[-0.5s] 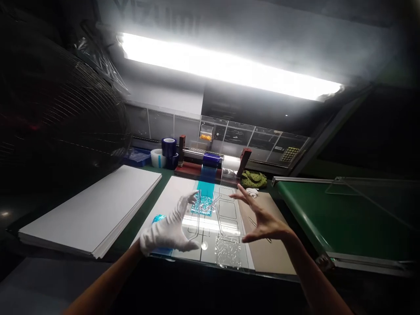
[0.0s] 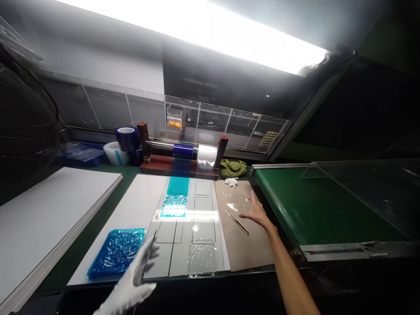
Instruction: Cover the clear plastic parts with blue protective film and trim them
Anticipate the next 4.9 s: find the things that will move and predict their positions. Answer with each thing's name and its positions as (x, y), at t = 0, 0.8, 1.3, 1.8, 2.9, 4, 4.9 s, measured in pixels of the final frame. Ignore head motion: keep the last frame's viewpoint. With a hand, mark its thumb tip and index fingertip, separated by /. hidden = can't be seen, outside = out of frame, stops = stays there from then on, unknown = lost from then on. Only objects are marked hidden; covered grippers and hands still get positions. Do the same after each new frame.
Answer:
clear plastic plate: (151, 255) (179, 254) (200, 270) (202, 302) (207, 291) (204, 265) (203, 231)
clear plastic plate: (240, 203) (225, 199) stops
slim metal utility knife: (237, 222) (232, 213) (230, 256) (229, 292) (248, 288) (249, 237) (249, 237)
left hand: (155, 266)/(156, 232) (197, 251)/(187, 228) (210, 295)/(213, 225) outside/(221, 250) outside/(217, 242) (188, 240)/(218, 241) (168, 272)/(196, 262)
right hand: (239, 214)/(251, 190) (233, 215)/(231, 216) (222, 297)/(225, 277) outside/(223, 314) (229, 292)/(231, 299) (209, 281)/(207, 231) (206, 231)/(204, 209)

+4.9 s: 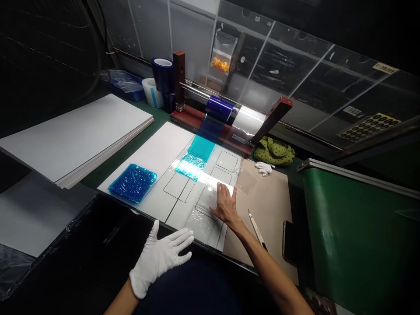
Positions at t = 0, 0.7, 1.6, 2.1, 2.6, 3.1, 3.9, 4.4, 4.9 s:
clear plastic plate: (246, 182) (246, 176) (214, 219) (182, 245) (155, 271) (159, 290) (161, 249) (170, 225) (185, 235)
clear plastic sprue: hidden hidden (239, 221) (200, 233) (175, 262) (184, 278) outside hidden hidden
left hand: (160, 223)/(188, 229) (167, 222)/(187, 222) (220, 242)/(209, 191) (170, 261)/(196, 221) (152, 286)/(173, 251) (142, 309)/(181, 266) (166, 262)/(181, 215) (173, 227)/(187, 215) unknown
right hand: (212, 204)/(218, 183) (242, 173)/(242, 170) (250, 216)/(240, 217) (201, 231)/(195, 234) (180, 256)/(173, 266) (180, 266)/(178, 280) outside (274, 294)/(267, 296) (259, 217)/(255, 217)

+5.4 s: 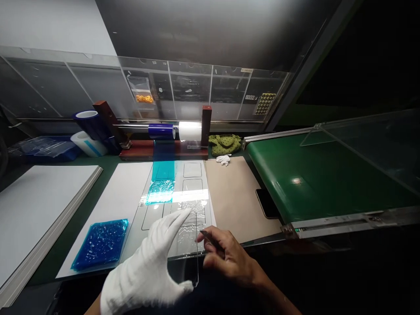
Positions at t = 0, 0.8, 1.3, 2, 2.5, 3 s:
clear plastic plate: (186, 249) (187, 257) (188, 238) (191, 236) (192, 233) (190, 215)
slim metal utility knife: (210, 240) (203, 249) (224, 235) (241, 208) stops
left hand: (184, 275)/(187, 210) (191, 295)/(192, 213) (188, 260)/(183, 202) (189, 247)/(181, 201) (185, 226)/(169, 196) (187, 213)/(159, 191)
right hand: (201, 269)/(198, 249) outside/(207, 261) (206, 250)/(222, 238) (192, 226)/(197, 228) (190, 245)/(205, 205) (193, 216)/(199, 189)

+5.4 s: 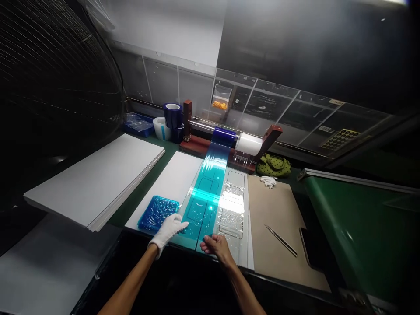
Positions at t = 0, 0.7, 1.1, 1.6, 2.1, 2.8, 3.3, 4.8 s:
slim metal utility knife: (282, 241) (282, 241) (277, 236) (240, 232) (241, 230) (254, 270) (249, 272) (247, 208)
right hand: (205, 236)/(205, 244) (205, 261)/(204, 272) (278, 234)/(277, 232) (237, 228)/(229, 226) (236, 228)/(231, 230) (257, 270)/(254, 268) (252, 274)/(249, 275) (242, 204)/(237, 206)

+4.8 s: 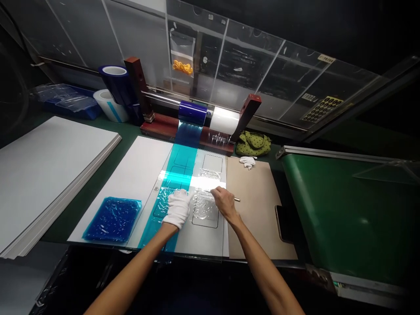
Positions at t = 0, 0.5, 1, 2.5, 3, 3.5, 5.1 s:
slim metal utility knife: (223, 195) (212, 188) (247, 202) (240, 237) (238, 236) (217, 220) (201, 229)
right hand: (216, 193)/(212, 195) (206, 187)/(204, 191) (238, 201)/(235, 202) (236, 231)/(234, 232) (234, 232)/(233, 234) (216, 222)/(213, 215) (205, 230)/(196, 224)

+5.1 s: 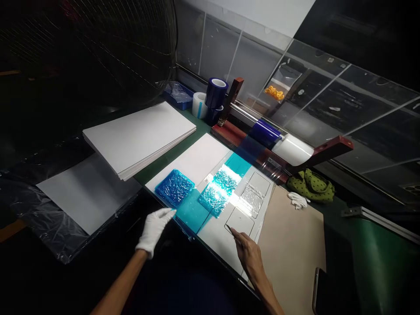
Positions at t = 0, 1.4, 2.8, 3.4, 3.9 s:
clear plastic plate: (216, 193) (216, 193) (218, 191) (182, 181) (184, 181)
clear plastic plate: (209, 206) (209, 206) (211, 202) (172, 193) (176, 189)
slim metal utility knife: (235, 236) (221, 182) (234, 219) (250, 223) (267, 226)
right hand: (239, 239)/(231, 229) (221, 182)/(214, 181) (233, 222)/(232, 220) (251, 225)/(247, 221) (267, 229)/(264, 227)

